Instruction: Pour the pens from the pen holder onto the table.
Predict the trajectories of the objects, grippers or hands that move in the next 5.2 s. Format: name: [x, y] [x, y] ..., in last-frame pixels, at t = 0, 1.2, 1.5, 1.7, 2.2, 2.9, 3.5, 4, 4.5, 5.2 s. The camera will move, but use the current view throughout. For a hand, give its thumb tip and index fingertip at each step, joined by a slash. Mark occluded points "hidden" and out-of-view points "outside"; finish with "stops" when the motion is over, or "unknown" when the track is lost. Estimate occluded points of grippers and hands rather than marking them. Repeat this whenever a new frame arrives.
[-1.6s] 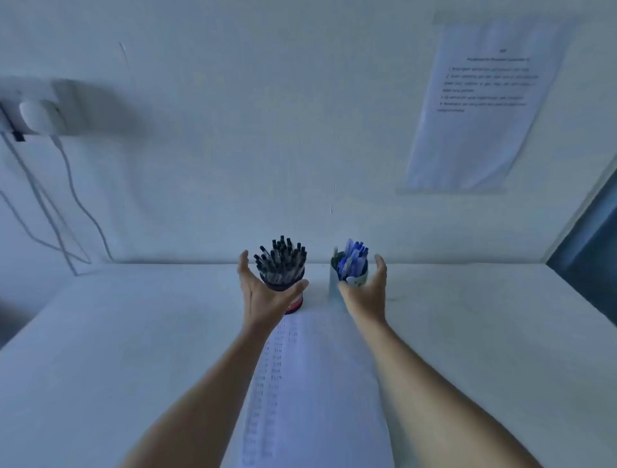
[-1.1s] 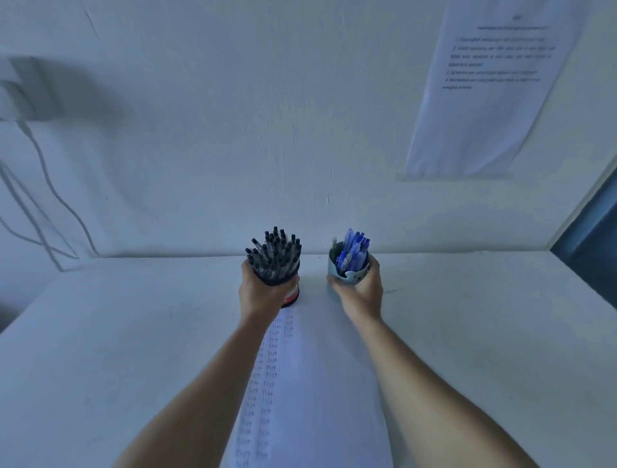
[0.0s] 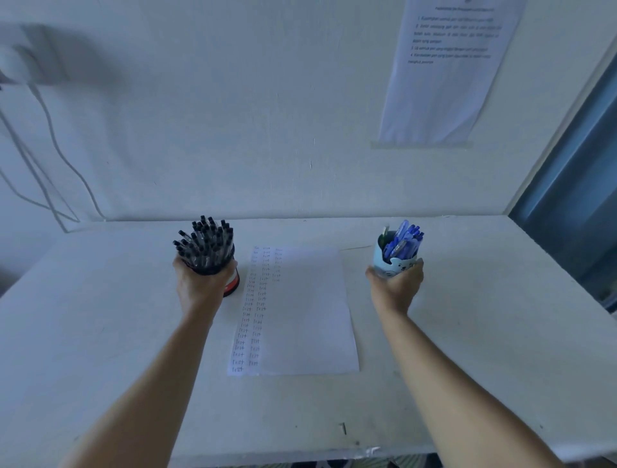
black mesh pen holder: [216, 274] [126, 283] [130, 282] [121, 284] [92, 293] [74, 289] [61, 292] [7, 299] [141, 262] [257, 221]
bunch of black pens: [205, 243] [176, 276] [180, 283] [175, 289] [158, 300] [161, 309] [155, 309] stops
left hand: [236, 261]/[194, 254] [158, 301]/[153, 261] [142, 313]/[156, 263] [122, 324]/[149, 268] [88, 337]/[118, 276] [72, 339]/[105, 278] [53, 338]/[86, 277] [13, 351]/[38, 276] [159, 287]/[123, 245] [271, 230]/[240, 212]
right hand: [364, 269]/[407, 261] [244, 295]/[251, 273] [244, 295]/[251, 272] [244, 295]/[251, 272] [244, 296]/[251, 272] [243, 295]/[251, 272] [244, 295]/[251, 272] [245, 295]/[251, 272] [247, 295]/[252, 272] [293, 284]/[297, 263]

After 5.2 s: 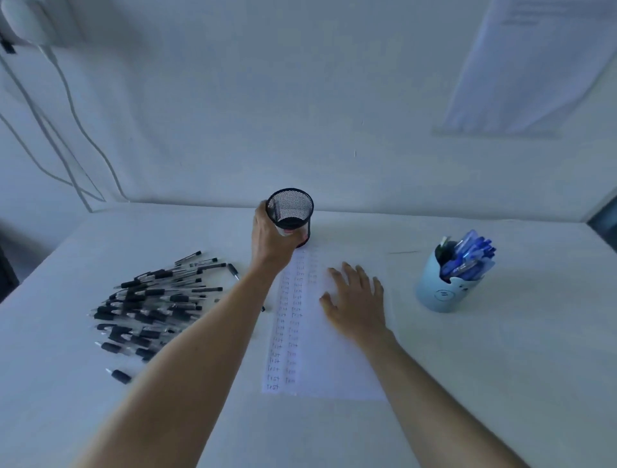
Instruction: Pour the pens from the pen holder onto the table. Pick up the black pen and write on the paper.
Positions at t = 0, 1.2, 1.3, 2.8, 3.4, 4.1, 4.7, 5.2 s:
light blue bear pen holder: [445, 282] [445, 282] [447, 284] [591, 320] [544, 312] [414, 247] [360, 218] [361, 221]
bunch of blue pens: [468, 256] [468, 256] [468, 256] [475, 307] [478, 312] stops
left hand: [305, 228]/[272, 204] [397, 292]/[386, 264] [399, 295]/[388, 269] [402, 299]/[387, 276] [398, 293]/[403, 273] [355, 274]/[361, 257] [343, 276]/[329, 262] [331, 270]/[324, 255]
right hand: [328, 294]/[332, 267] [442, 309]/[474, 297] [424, 302]/[473, 277] [599, 366]/[597, 306] [544, 353]/[573, 299] [396, 269]/[437, 238] [343, 238]/[369, 220] [358, 261]/[366, 240]

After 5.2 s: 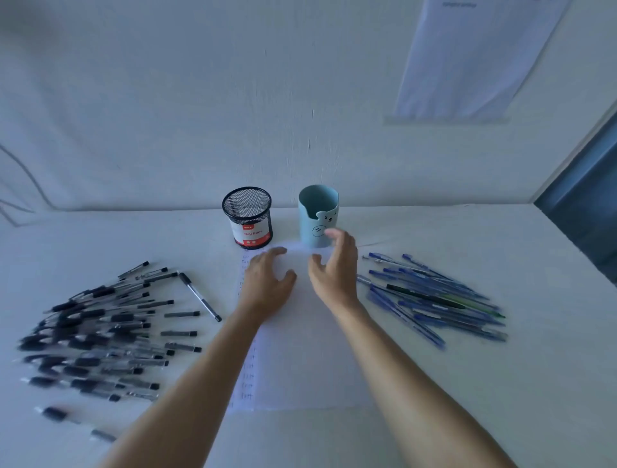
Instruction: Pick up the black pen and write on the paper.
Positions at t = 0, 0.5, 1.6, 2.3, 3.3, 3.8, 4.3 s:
black pen with clear barrel: [201, 296] hidden [211, 314] [220, 252] [240, 275] [226, 283] [235, 282]
white paper with handwritten columns: [303, 326] [303, 326] [292, 346] [282, 354] stops
left hand: [290, 270]/[284, 254] [193, 307]/[211, 279] [223, 325]/[238, 307] [229, 252]/[231, 255] [263, 258]/[268, 273] [250, 292]/[239, 295] [244, 297]/[238, 294]
right hand: [317, 259]/[326, 236] [291, 315]/[288, 285] [296, 340]/[292, 303] [291, 345]/[289, 306] [298, 337]/[296, 297] stops

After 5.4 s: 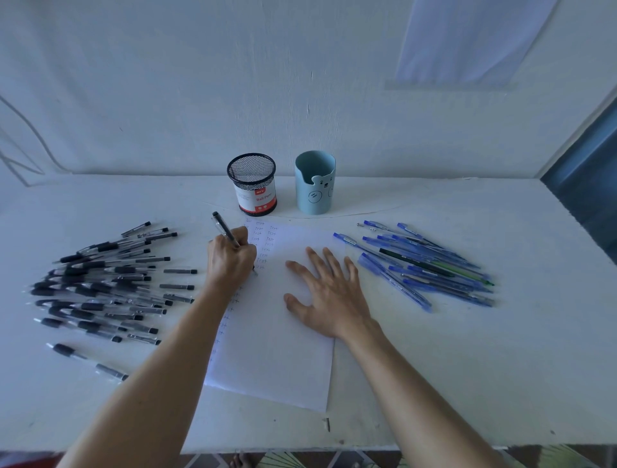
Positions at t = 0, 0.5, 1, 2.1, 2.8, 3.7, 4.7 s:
black pen with clear barrel: [234, 240] [236, 242] [225, 234] [247, 243] [292, 263] [351, 198] [342, 197]
white paper with handwritten columns: [276, 312] [276, 312] [276, 312] [274, 298] stops
left hand: [241, 257]/[237, 254] [246, 256]/[238, 254] [222, 211]/[233, 222] [249, 227]/[260, 237] [257, 239]/[259, 226] [264, 242]/[262, 231] [263, 241]/[261, 228]
right hand: [288, 294]/[291, 258] [289, 294]/[290, 257] [287, 295]/[307, 264] [291, 280]/[300, 249] [297, 264]/[291, 250] [350, 195]/[353, 190] [344, 198]/[347, 193]

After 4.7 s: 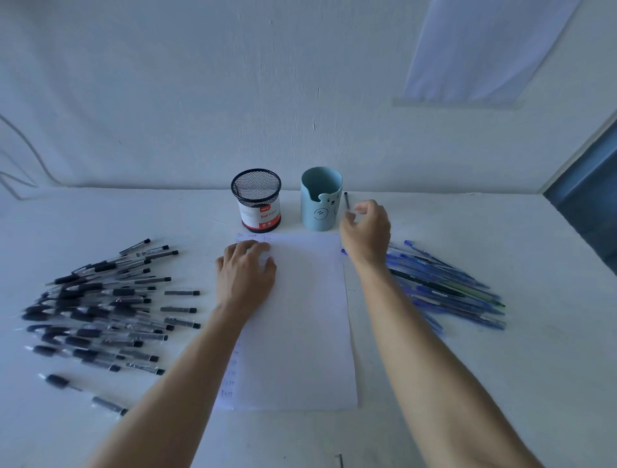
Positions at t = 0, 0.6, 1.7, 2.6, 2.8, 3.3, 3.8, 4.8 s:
black pen with clear barrel: hidden hidden [219, 260] [235, 257] [237, 264] [230, 264] [233, 264] [237, 265]
white paper with handwritten columns: [287, 317] [287, 317] [282, 329] [286, 326] stops
left hand: [268, 259]/[265, 246] [200, 283]/[211, 267] [234, 233]/[245, 265] [238, 238]/[256, 254] [272, 257]/[256, 264] [247, 276]/[234, 278] stops
right hand: [351, 215]/[354, 210] [280, 293]/[274, 271] [282, 312]/[286, 272] [278, 312]/[291, 270] stops

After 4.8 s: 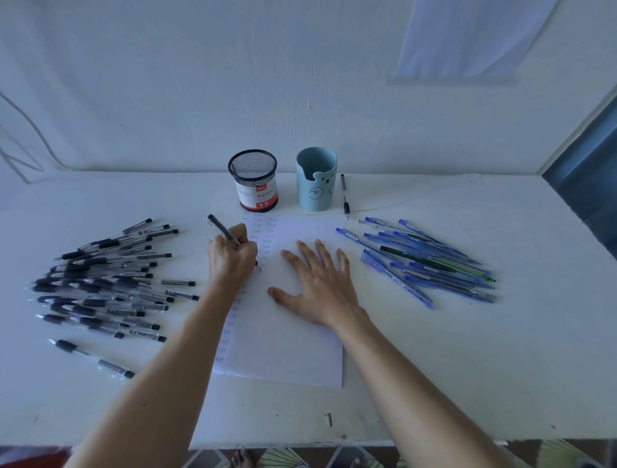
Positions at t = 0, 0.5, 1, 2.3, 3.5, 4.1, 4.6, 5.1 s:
bunch of blue pens: [419, 261] [419, 261] [419, 261] [419, 261] [419, 261] [430, 256] [447, 284] [474, 299]
black pen with clear barrel: [234, 241] [237, 242] [240, 236] [319, 260] [348, 193] [342, 194] stops
left hand: [243, 254]/[235, 253] [244, 255]/[237, 253] [236, 213]/[251, 224] [284, 240]/[285, 224] stops
right hand: [271, 286]/[286, 247] [271, 285]/[286, 246] [307, 266]/[305, 246] [309, 261]/[323, 249] [348, 190]/[349, 193] [346, 236]/[361, 225] [379, 266]/[372, 258] [391, 281]/[392, 259]

